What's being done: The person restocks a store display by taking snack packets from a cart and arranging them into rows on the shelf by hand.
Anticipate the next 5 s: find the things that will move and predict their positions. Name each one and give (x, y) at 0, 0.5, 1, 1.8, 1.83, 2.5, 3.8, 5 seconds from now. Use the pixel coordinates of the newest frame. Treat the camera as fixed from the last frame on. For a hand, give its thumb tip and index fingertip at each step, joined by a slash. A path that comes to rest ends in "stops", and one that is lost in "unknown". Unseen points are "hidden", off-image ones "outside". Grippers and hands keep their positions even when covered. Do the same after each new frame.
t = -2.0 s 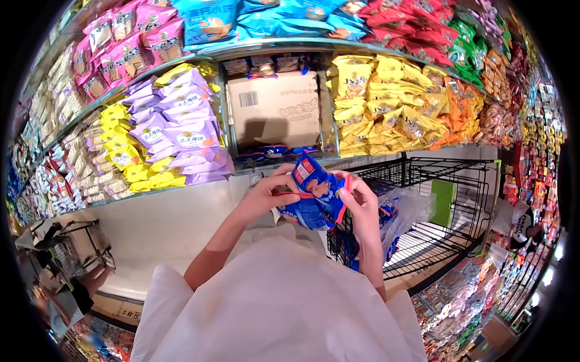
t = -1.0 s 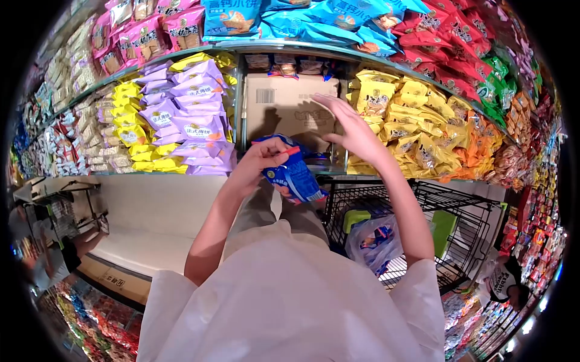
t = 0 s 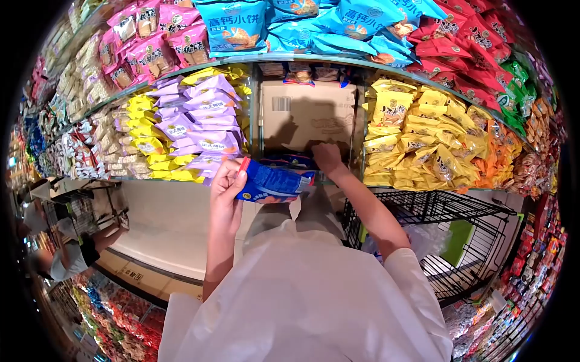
blue snack packet: (275, 181) (249, 176) (260, 173) (324, 161) (325, 162) (355, 134) (323, 163) (319, 166)
left hand: (244, 173)/(242, 175) (208, 173)/(206, 176) (223, 169)/(221, 170) (308, 156)/(320, 156) (310, 157)/(322, 158) (314, 178)/(317, 164) (306, 165)/(308, 160) (298, 173)/(305, 160)
right hand: (316, 153)/(319, 153) (310, 167)/(309, 160) (313, 170)/(309, 161) (345, 190)/(349, 139) (344, 185)/(345, 138) (357, 136)/(371, 129) (335, 163)/(332, 157) (321, 172)/(322, 161)

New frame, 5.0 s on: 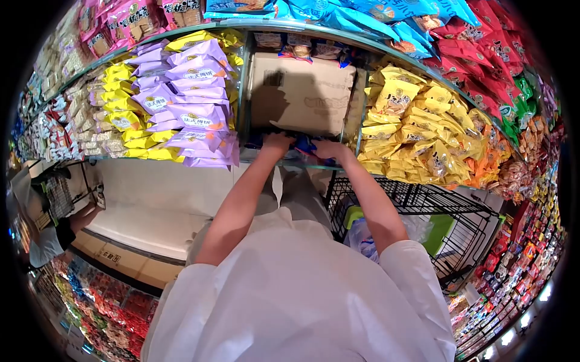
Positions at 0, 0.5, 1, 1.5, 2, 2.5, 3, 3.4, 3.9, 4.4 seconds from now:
blue snack packet: hidden hidden hidden hidden (389, 249) (394, 267) (378, 270) (355, 261) (285, 226) (285, 210)
blue snack packet: hidden hidden hidden hidden hidden (417, 264) (388, 263) (357, 253) (266, 214) (256, 196)
blue snack packet: hidden hidden hidden hidden hidden hidden hidden (399, 233) (277, 130) (255, 138)
left hand: (285, 153)/(293, 139) (281, 150)/(288, 146) (364, 209)/(374, 206) (378, 245)/(382, 243) (373, 227)/(375, 223) (390, 266)/(389, 265) (362, 263)/(361, 262) (336, 254)/(337, 249) (265, 224)/(269, 219) (262, 213)/(262, 208)
right hand: (310, 154)/(311, 142) (294, 148)/(299, 142) (397, 249)/(394, 243) (372, 230)/(378, 223) (397, 259)/(397, 256) (392, 266)/(388, 256) (383, 218)/(385, 212) (400, 241)/(408, 235) (281, 137)/(285, 119) (265, 140)/(256, 129)

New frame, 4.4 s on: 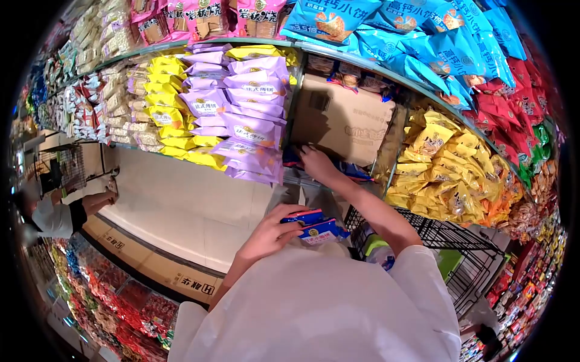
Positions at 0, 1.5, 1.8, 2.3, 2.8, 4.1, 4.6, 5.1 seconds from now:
blue snack packet: (323, 233) (331, 230) (326, 231) (329, 214) (366, 162) hidden hidden hidden
blue snack packet: (304, 218) (325, 163) (304, 170) (310, 171) hidden hidden hidden hidden
left hand: (300, 234)/(302, 228) (314, 234)/(315, 229) (308, 235)/(309, 230) (311, 207)/(313, 204) (319, 176)/(324, 164) (364, 185)/(376, 178) (384, 259)/(391, 258) (385, 268)/(393, 261)
right hand: (303, 161)/(296, 149) (324, 172)/(326, 155) (308, 176)/(306, 164) (355, 190)/(346, 178) (360, 169)/(368, 156) (374, 214)/(383, 205) (397, 259)/(404, 251) (403, 293)/(415, 288)

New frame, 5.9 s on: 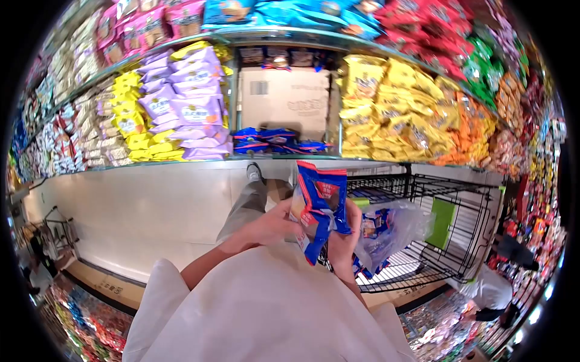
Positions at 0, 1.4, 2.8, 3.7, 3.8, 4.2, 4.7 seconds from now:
blue snack packet: (324, 195) (268, 136) hidden hidden hidden hidden hidden
blue snack packet: (310, 231) (268, 160) (298, 137) hidden hidden hidden hidden
left hand: (301, 234)/(316, 204) (270, 176)/(266, 149) (292, 137)/(291, 134) (423, 308)/(475, 305) (443, 327)/(492, 327) (440, 264)/(452, 260) (358, 227)/(355, 225)
right hand: (321, 226)/(342, 199) (272, 150)/(266, 134) (310, 136)/(306, 125) (350, 192)/(357, 183) (377, 219)/(382, 214) (359, 228)/(369, 222) (400, 230)/(399, 224)

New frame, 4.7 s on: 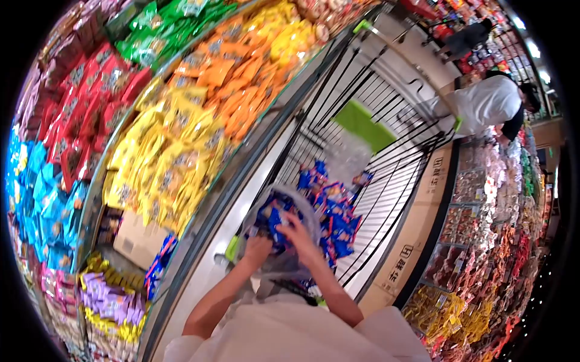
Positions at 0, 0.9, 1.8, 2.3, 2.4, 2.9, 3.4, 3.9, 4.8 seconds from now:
blue snack packet: (283, 222) (182, 298) (155, 254) hidden hidden hidden hidden hidden hidden
blue snack packet: hidden (183, 302) (137, 290) (118, 260) (124, 258) (124, 242) (165, 231) (162, 246) hidden
left hand: (269, 249)/(266, 249) (179, 309)/(182, 300) (134, 300)/(139, 293) (122, 277)/(125, 271) (127, 275)/(132, 271) (177, 242)/(172, 235) (173, 252)/(172, 248) (161, 254)/(166, 253) (158, 249)/(159, 248)
right hand: (278, 227)/(283, 215) (177, 310)/(174, 285) (162, 262)/(156, 255) (120, 261)/(121, 254) (125, 272)/(127, 256) (132, 242)/(117, 233) (163, 238)/(164, 234) (155, 248)/(161, 238) (174, 240)/(175, 237)

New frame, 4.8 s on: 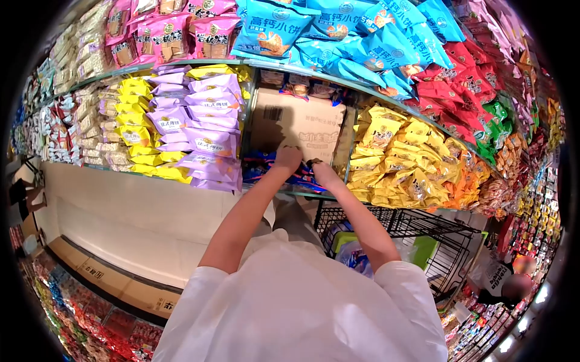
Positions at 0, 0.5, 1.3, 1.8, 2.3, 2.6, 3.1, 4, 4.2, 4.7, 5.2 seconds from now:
blue snack packet: hidden hidden hidden hidden (384, 272) (381, 259) (309, 200) (318, 177) (312, 178) (311, 179) (318, 177)
left hand: (296, 160)/(296, 158) (305, 168)/(302, 168) (314, 203)/(321, 200) (365, 267)/(372, 269) outside outside (293, 191)/(293, 176) (288, 176)/(297, 165) (295, 185)/(302, 175) (295, 187)/(306, 183) (307, 182)/(308, 176)
right hand: (315, 174)/(314, 171) (318, 174)/(313, 166) (399, 255)/(400, 248) (347, 232)/(360, 230) (397, 274)/(387, 266) (399, 257)/(380, 246) (327, 221)/(359, 193) (332, 194)/(331, 180) (324, 186)/(321, 176) (318, 185)/(318, 175) (323, 179)/(321, 168)

